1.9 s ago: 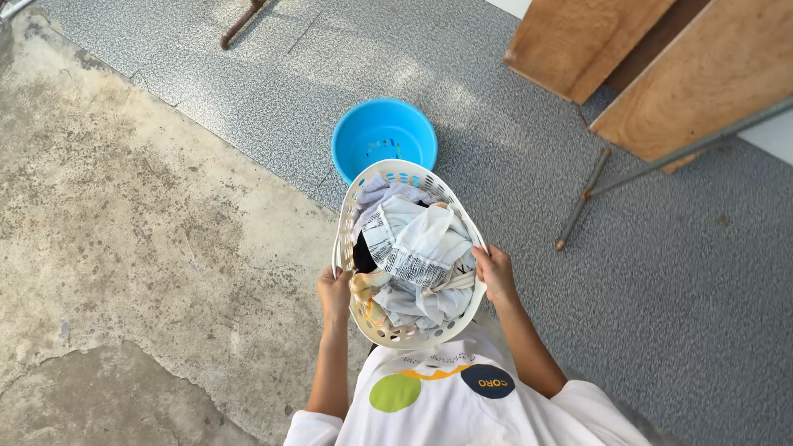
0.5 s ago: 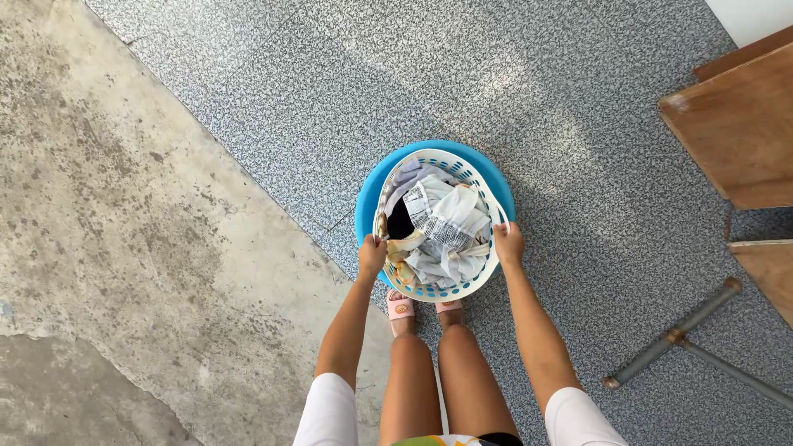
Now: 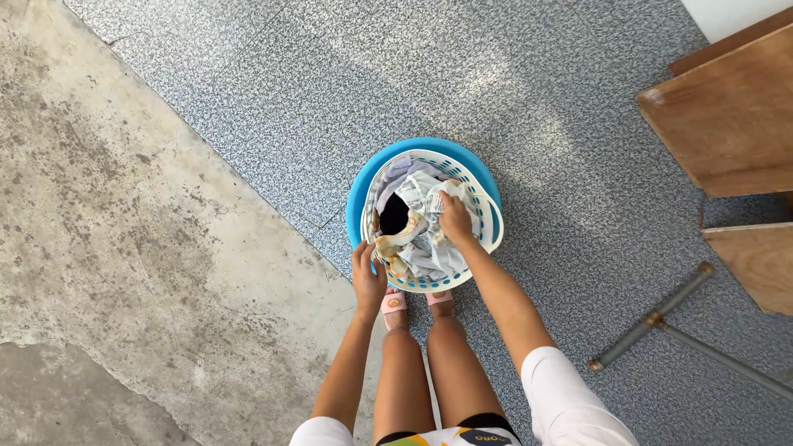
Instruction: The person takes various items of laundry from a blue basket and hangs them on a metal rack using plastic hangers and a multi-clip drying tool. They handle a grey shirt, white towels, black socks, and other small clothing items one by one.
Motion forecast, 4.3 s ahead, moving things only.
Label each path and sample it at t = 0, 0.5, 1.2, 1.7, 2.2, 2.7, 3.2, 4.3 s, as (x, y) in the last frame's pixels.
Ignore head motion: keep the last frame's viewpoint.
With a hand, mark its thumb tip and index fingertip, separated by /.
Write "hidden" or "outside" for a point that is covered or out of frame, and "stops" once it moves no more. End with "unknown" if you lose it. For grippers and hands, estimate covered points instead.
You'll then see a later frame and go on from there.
white shorts with grey patterned waistband: (436, 225) (431, 263) (436, 339) (476, 352) (454, 331) (474, 376) (453, 359) outside
left hand: (376, 261)/(372, 244) (404, 256)/(395, 242) (316, 248)/(305, 233) (376, 306)/(409, 303) (385, 304)/(366, 256) (308, 308)/(326, 289) (352, 315)/(345, 302) outside
right hand: (441, 213)/(438, 187) (475, 272)/(468, 240) (666, 357)/(674, 336) (620, 352)/(651, 349) (571, 314)/(595, 293) (693, 367)/(696, 351) (588, 355)/(579, 336) outside

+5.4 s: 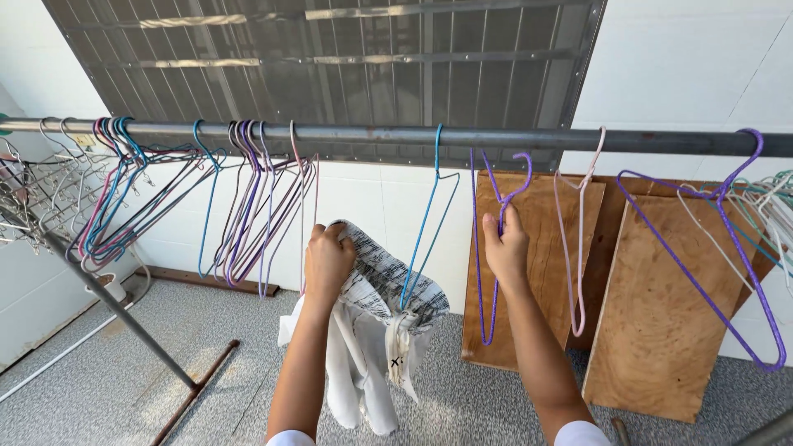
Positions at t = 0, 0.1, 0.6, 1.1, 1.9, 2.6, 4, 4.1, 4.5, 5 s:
white shorts with grey patterned waistband: (368, 316) (364, 326) (318, 422) outside outside outside outside outside outside outside
purple hanger: (493, 242) (496, 240) (455, 382) (432, 418) (436, 424) (416, 422) (402, 399) (414, 415) (405, 409) (386, 438)
left hand: (342, 239)/(341, 225) (337, 252)/(337, 237) (316, 365)/(321, 339) (342, 436)/(362, 387) (340, 410)/(348, 393) (338, 425)/(332, 408) (347, 417)/(335, 402) (360, 427)/(351, 413) (358, 425)/(340, 419) (333, 441)/(309, 433)
right hand: (489, 216)/(499, 199) (490, 237)/(502, 219) (474, 399)/(473, 387) (465, 422)/outside (437, 415)/(456, 418) (411, 419)/(423, 414) outside/(396, 435) outside/(386, 432) outside (434, 421)/(434, 414)

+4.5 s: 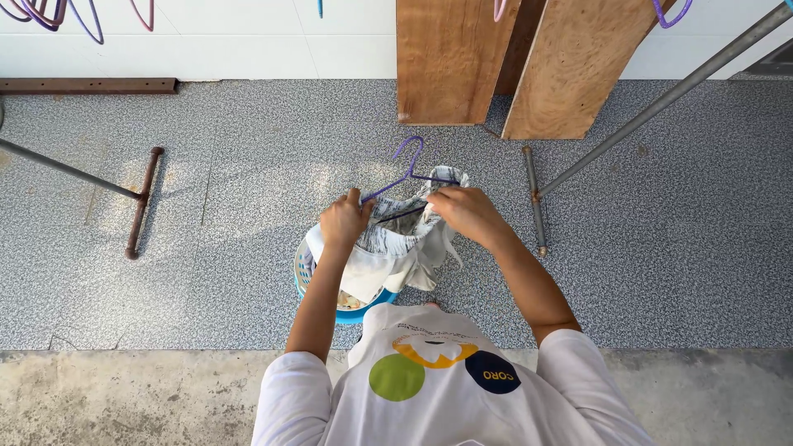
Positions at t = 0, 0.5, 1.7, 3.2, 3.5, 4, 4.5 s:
white shorts with grey patterned waistband: (390, 242) (397, 238) (394, 245) (393, 232) (406, 228) (402, 196) (419, 80)
purple hanger: (406, 183) (402, 202) (425, 194) (390, 206) (392, 196) (416, 128) outside
left hand: (374, 201)/(357, 201) (365, 210)/(342, 211) (397, 208)/(379, 213) (355, 204)/(350, 192) (311, 146)/(322, 135) (342, 150)/(338, 130) outside
right hand: (438, 209)/(429, 201) (439, 179)/(437, 175) (416, 217)/(425, 213) (427, 227)/(430, 223) (422, 217)/(430, 222) (422, 168)/(417, 165) (454, 5)/outside

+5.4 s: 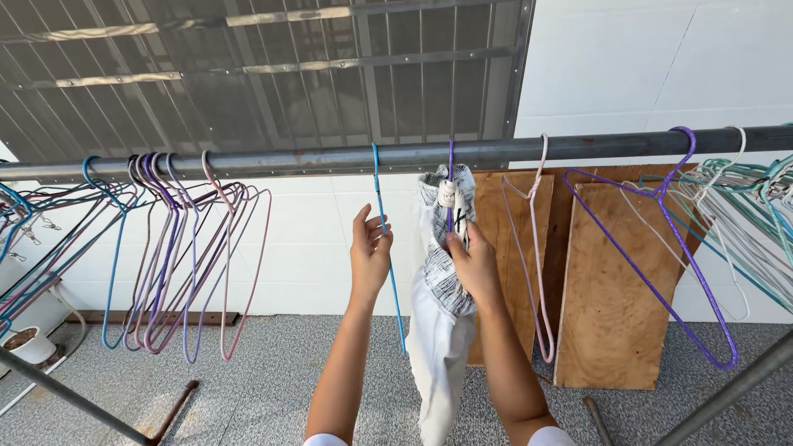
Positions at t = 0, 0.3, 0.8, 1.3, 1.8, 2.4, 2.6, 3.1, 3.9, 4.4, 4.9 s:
white shorts with grey patterned waistband: (442, 291) (422, 280) stops
left hand: (387, 233)/(369, 208) (381, 243)/(370, 222) (367, 297)/(360, 276) outside/(331, 433) outside outside outside outside/(316, 437) (338, 431)/(325, 422) (340, 428)/(314, 393) (350, 368)/(326, 340)
right hand: (451, 235)/(455, 222) (470, 250)/(489, 226) (465, 286)/(478, 266) (433, 432)/(443, 409) outside outside outside outside/(396, 426) outside/(372, 430) (396, 437)/(380, 406) (447, 387)/(447, 344)

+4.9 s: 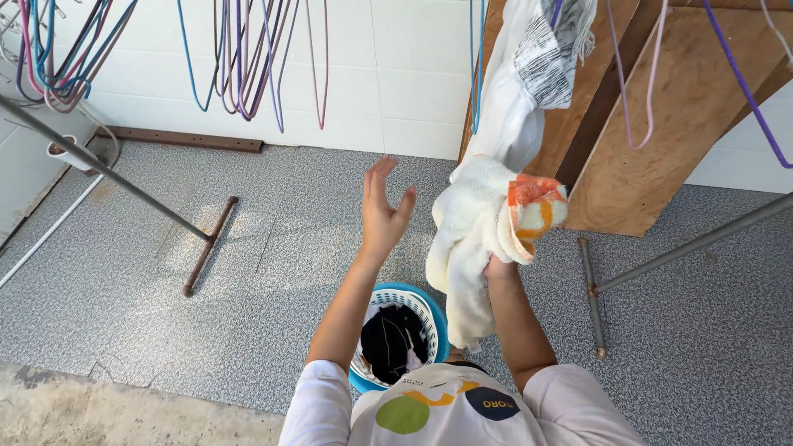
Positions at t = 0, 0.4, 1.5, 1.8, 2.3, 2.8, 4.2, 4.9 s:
cream towel with orange pattern: (486, 235) (483, 214) (559, 155) (556, 167) (557, 184) (521, 273) (564, 236) (504, 311)
blue hanger: (477, 64) (467, 53) (470, 98) (478, 97) (434, 172) (431, 220) (577, 314) (533, 269)
left hand: (415, 188)/(394, 160) (469, 101)/(442, 68) (470, 55)/(477, 68) (478, 54)/(485, 70) (432, 157)/(430, 159) (444, 227)/(438, 223) (538, 330)/(539, 325) (498, 273)/(498, 272)
right hand: (504, 214)/(506, 179) (493, 206)/(493, 178) (577, 106)/(558, 87) (578, 116)/(562, 92) (574, 182)/(558, 154) (521, 270)/(509, 245) (513, 218)/(539, 210) (531, 299)/(546, 290)

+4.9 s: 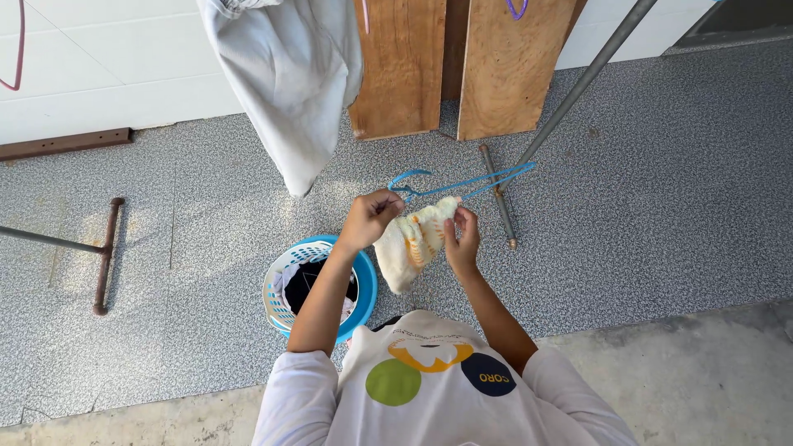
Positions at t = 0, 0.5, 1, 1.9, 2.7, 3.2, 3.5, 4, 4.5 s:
cream towel with orange pattern: (413, 242) (417, 232) (436, 236) (412, 218) (421, 242) (427, 225) (421, 238) (406, 236) (374, 207)
blue hanger: (428, 192) (420, 187) (401, 189) (382, 184) (410, 179) (428, 155) (409, 181) (412, 193) (405, 177)
left hand: (401, 207)/(401, 206) (391, 197)/(390, 198) (381, 191)/(379, 193) (368, 183)/(366, 184) (391, 184)/(380, 165) (384, 208)/(386, 200) (403, 198)/(395, 196) (345, 174)/(353, 175) (296, 181)/(287, 165)
right hand: (445, 221)/(456, 208) (468, 204)/(477, 206) (482, 215)/(490, 214) (543, 211)/(545, 218) (458, 214)/(456, 214) (473, 202)/(475, 197) (465, 212)/(467, 205) (466, 222)/(468, 216) (461, 211)/(458, 210)

